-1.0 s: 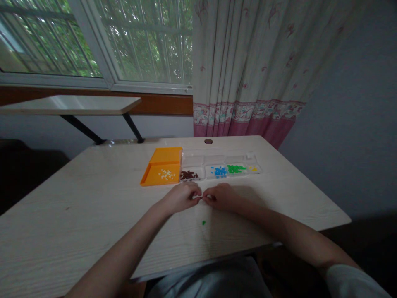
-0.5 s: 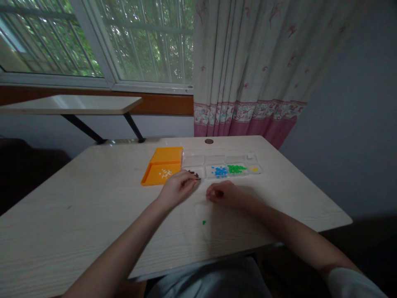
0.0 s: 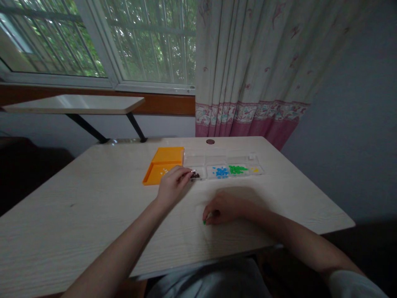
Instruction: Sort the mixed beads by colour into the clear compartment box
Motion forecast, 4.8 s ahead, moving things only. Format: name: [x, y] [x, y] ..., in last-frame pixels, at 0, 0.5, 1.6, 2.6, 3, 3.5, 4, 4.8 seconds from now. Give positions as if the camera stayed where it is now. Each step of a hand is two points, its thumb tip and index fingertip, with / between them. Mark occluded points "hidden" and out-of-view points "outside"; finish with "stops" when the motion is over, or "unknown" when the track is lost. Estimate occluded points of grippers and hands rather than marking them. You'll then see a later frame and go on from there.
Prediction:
orange-yellow hinged plastic case: [165, 165] [165, 165] [165, 165] [165, 165] [165, 165] [152, 173] [150, 171] [154, 188]
small green bead: [205, 222] [205, 195] [212, 182] hidden hidden hidden hidden hidden
left hand: [191, 174]/[191, 173] [193, 177]/[193, 177] [202, 190]/[203, 189] [188, 181]/[185, 184] [149, 175]/[145, 173] [140, 172]/[136, 176] [140, 166]/[137, 161] [141, 206]/[150, 187]
right hand: [210, 223]/[205, 222] [208, 196]/[205, 197] [213, 184]/[212, 183] [240, 163]/[238, 163] [208, 184]/[207, 184] [173, 192]/[167, 189] [169, 189]/[167, 187] [166, 202]/[169, 192]

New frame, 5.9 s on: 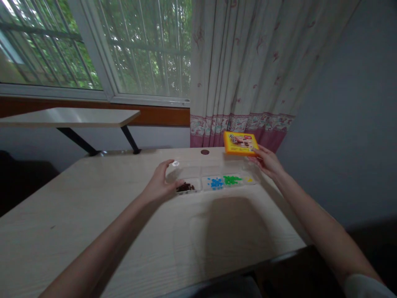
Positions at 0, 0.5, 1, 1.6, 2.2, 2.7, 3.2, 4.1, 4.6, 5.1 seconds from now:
orange-yellow hinged plastic case: [241, 143] hidden hidden [252, 152] stops
clear box of brown beads: [188, 180] [188, 180] [187, 181] [187, 181] [184, 186] [183, 187] [181, 183] [263, 169] [260, 165] [260, 164]
left hand: [183, 181]/[175, 162] [183, 194]/[175, 168] [182, 193]/[175, 168] [181, 194]/[174, 169] [181, 196]/[172, 169] [180, 195]/[173, 171] [178, 190]/[170, 165] [206, 194]/[196, 167] [208, 192]/[199, 167] [201, 196]/[195, 172]

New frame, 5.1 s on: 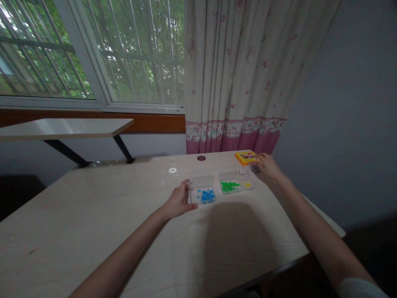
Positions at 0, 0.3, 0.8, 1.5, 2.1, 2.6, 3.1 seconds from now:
clear box of blue beads: [202, 191] [196, 197] [191, 205] [190, 205] [267, 178] stops
left hand: [198, 205]/[191, 180] [190, 212]/[183, 186] [189, 214]/[181, 184] [188, 214]/[183, 184] [195, 210]/[196, 189] [224, 199]/[213, 171] [227, 197]/[215, 170]

